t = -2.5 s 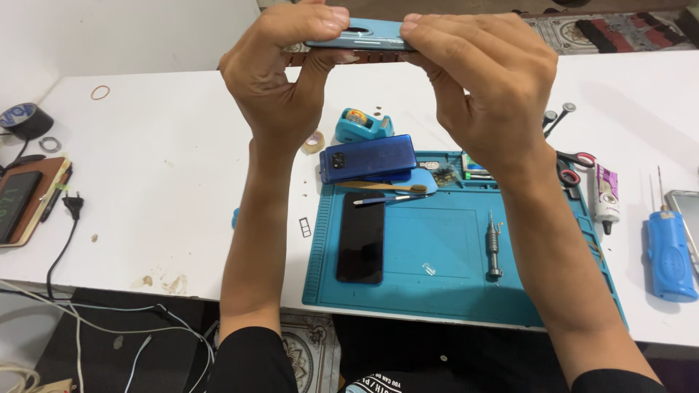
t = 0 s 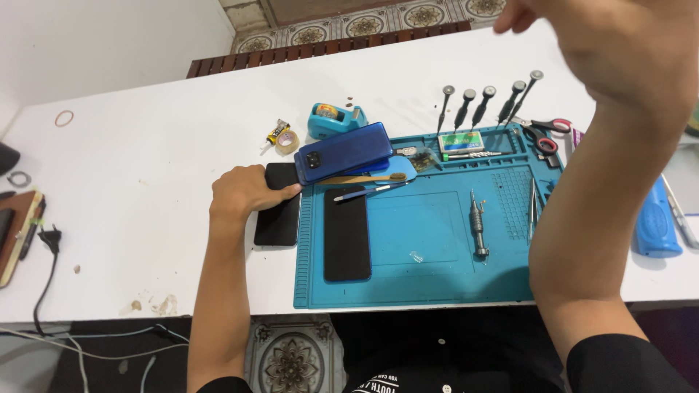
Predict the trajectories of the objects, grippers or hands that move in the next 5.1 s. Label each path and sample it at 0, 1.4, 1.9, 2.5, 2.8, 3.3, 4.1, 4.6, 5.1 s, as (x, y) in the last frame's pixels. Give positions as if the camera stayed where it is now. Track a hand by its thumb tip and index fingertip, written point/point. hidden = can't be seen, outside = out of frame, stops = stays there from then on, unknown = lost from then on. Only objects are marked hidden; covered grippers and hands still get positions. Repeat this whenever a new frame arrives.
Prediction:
dark blue smartphone with black screen: (347, 234) (347, 234) (347, 234) (347, 234) (349, 222) (300, 250) (321, 257) (342, 248) (383, 249)
small roll of tape: (286, 142) (286, 142) (284, 138) (272, 164) stops
bamboo toothbrush: (360, 179) (360, 179) (360, 179) (360, 179) (360, 179) (360, 179) (362, 177) (512, 255) (432, 284)
left hand: (299, 193)/(258, 195) (274, 137)/(271, 136) (290, 147)/(283, 137) (356, 223)/(309, 170) (376, 244)/(317, 208) (324, 254)/(296, 229) (296, 253)/(323, 234) (344, 231)/(340, 214) (337, 234)/(373, 205)
right hand: outside/(514, 3) (486, 246)/(473, 230) (474, 253)/(468, 235) (467, 258)/(466, 239) (465, 261)/(464, 242) (466, 261)/(467, 237) (397, 181)/(402, 171) (538, 227)/(544, 210) (463, 287)/(457, 277)

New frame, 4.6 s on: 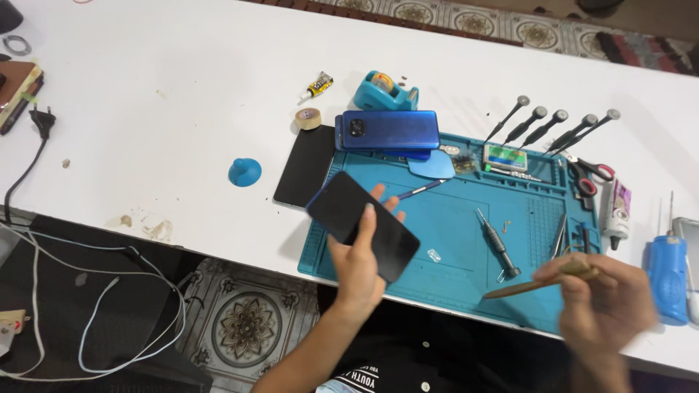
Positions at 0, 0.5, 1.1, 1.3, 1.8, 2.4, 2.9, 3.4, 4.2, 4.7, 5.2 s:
dark blue smartphone with black screen: (363, 226) (403, 239) (393, 237) (391, 236) (394, 238) (397, 241) (405, 242) (420, 251) (411, 252) (377, 227) (377, 229)
bamboo toothbrush: (543, 283) (439, 287) (453, 302) (454, 301) (446, 262) (438, 255) (434, 252) (455, 233) outside outside (647, 176)
translucent blue phone case: (689, 267) (689, 267) (689, 267) (689, 267) (689, 267) (689, 267) (689, 267) (689, 267) (689, 267) (684, 247) (680, 228)
left hand: (370, 210)/(367, 192) (360, 210)/(405, 193) (350, 212)/(390, 192) (346, 215)/(385, 193) (352, 212)/(391, 193) (358, 211)/(397, 196) (366, 211)/(410, 197) (385, 211)/(433, 210) (385, 222)/(420, 216) (411, 232)/(358, 189) (392, 213)/(362, 189)
right hand: (570, 264)/(582, 249) (466, 298)/(463, 287) (484, 302)/(472, 293) (485, 303)/(473, 298) (464, 281)/(452, 275) (453, 268)/(451, 268) (454, 249)/(459, 261) (468, 255)/(467, 260) (698, 320)/outside unknown

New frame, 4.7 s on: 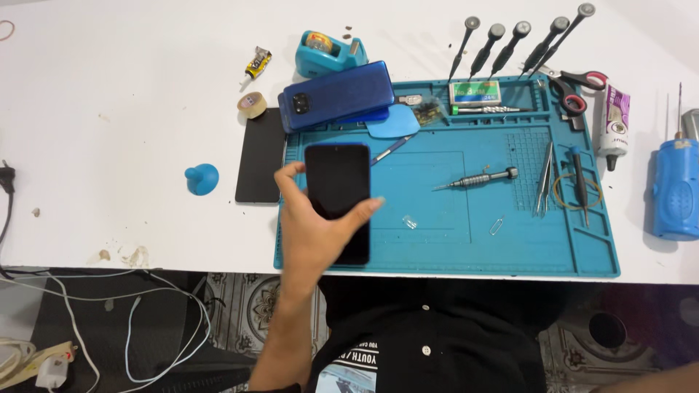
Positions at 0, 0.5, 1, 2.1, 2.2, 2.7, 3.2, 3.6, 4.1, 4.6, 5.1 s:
light blue smartphone: (261, 155) (261, 155) (261, 155) (261, 155) (261, 155) (261, 155) (261, 155) (264, 145) (272, 155) (311, 54) (295, 48)
bamboo toothbrush: outside (631, 81) outside (433, 211) stops
translucent blue phone case: outside (691, 119) (426, 126) (222, 56) (223, 55) (229, 58) (225, 55) (234, 55) (232, 57) (236, 56) (304, 69)
dark blue POCO back cover: (337, 95) (337, 95) (337, 95) (339, 84) (341, 85) (289, 124) stops
left hand: (372, 200)/(312, 167) (358, 181)/(321, 163) (411, 147)/(411, 121) (152, 60)/(214, 16) (151, 57)/(215, 16) (156, 53)/(225, 18) (149, 46)/(216, 41) (197, 23)/(210, 16) (151, 31)/(199, 14) (159, 17)/(200, 1) (220, 33)/(267, 4)

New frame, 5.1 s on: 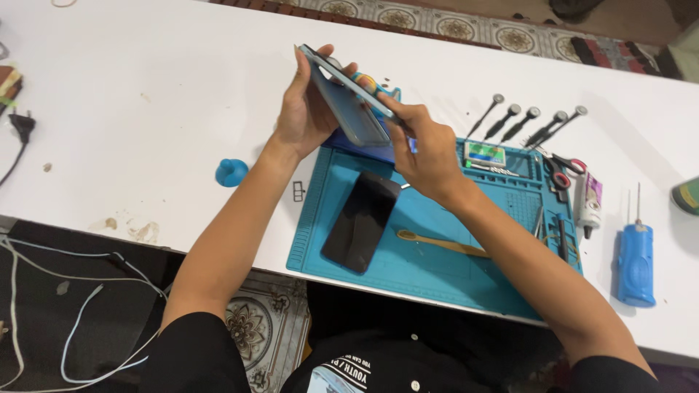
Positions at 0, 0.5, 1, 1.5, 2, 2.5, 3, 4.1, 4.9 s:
light blue smartphone: (352, 85) (348, 80) (335, 100) (368, 134) (375, 131) (363, 121) (366, 139) (369, 139) (365, 123)
translucent blue phone case: (347, 104) (340, 97) (326, 105) (356, 134) (360, 125) (352, 118) (358, 145) (360, 139) (350, 113)
left hand: (294, 57)/(335, 46) (297, 64)/(315, 34) (290, 60)/(315, 42) (359, 99)/(364, 65) (379, 119)/(362, 76) (337, 92)/(337, 68) (339, 103)/(339, 92) (357, 111)/(346, 94) (366, 114)/(351, 99)
right hand: (389, 123)/(393, 105) (390, 119)/(401, 110) (366, 165)/(357, 122) (380, 123)/(375, 108) (381, 125)/(384, 111) (360, 137)/(366, 117) (361, 135)/(372, 122) (373, 127)/(368, 118) (367, 134)/(379, 134)

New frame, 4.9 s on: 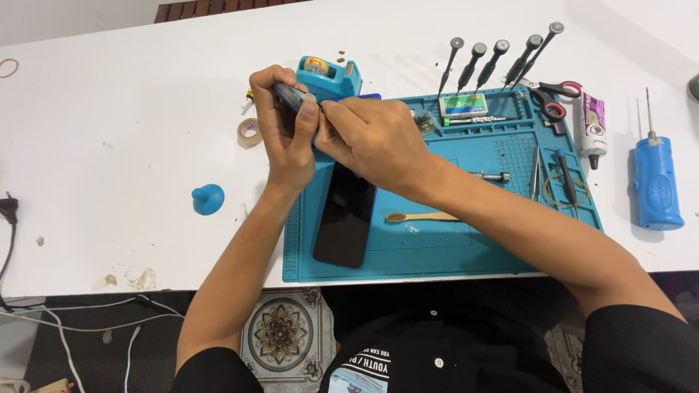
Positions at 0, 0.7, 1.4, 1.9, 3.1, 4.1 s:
light blue smartphone: (311, 112) (311, 118) (315, 151) (320, 148) stops
translucent blue phone case: (295, 106) (301, 119) (306, 154) stops
left hand: (311, 102)/(292, 90) (280, 96)/(268, 77) (283, 107)/(296, 86) (295, 103)/(306, 84) (291, 103)/(310, 93) (302, 98)/(316, 93)
right hand: (317, 124)/(330, 120) (314, 127)/(315, 106) (321, 143)/(294, 83) (329, 138)/(295, 87) (324, 138)/(302, 101) (326, 127)/(320, 101)

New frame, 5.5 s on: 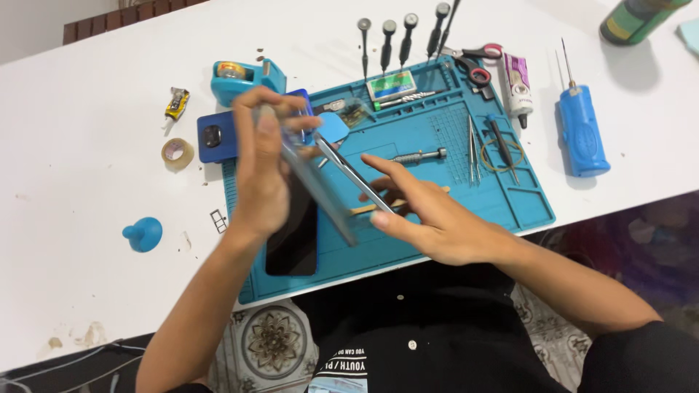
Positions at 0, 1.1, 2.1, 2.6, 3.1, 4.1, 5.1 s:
light blue smartphone: (356, 178) (354, 228) (372, 229) (379, 228) (379, 224) (390, 230) (384, 221)
translucent blue phone case: (309, 177) (249, 198) stops
blue-handled scalpel: (329, 157) (329, 157) (347, 162) (541, 229) (473, 267) (394, 294) (390, 286)
metal tweezers: (473, 148) (473, 148) (473, 148) (473, 148) (473, 148) (477, 148) (487, 185)
left hand: (266, 118)/(278, 98) (352, 254)/(345, 217) (364, 239)/(353, 225) (373, 241)/(367, 225) (375, 241)/(367, 225) (412, 257)/(394, 241) (394, 236)/(384, 242)
right hand: (375, 219)/(363, 154) (472, 184)/(446, 164) (389, 144)/(394, 141) (454, 203)/(447, 202) (419, 237)/(412, 230) (472, 151)/(477, 139) (461, 198)/(472, 181)

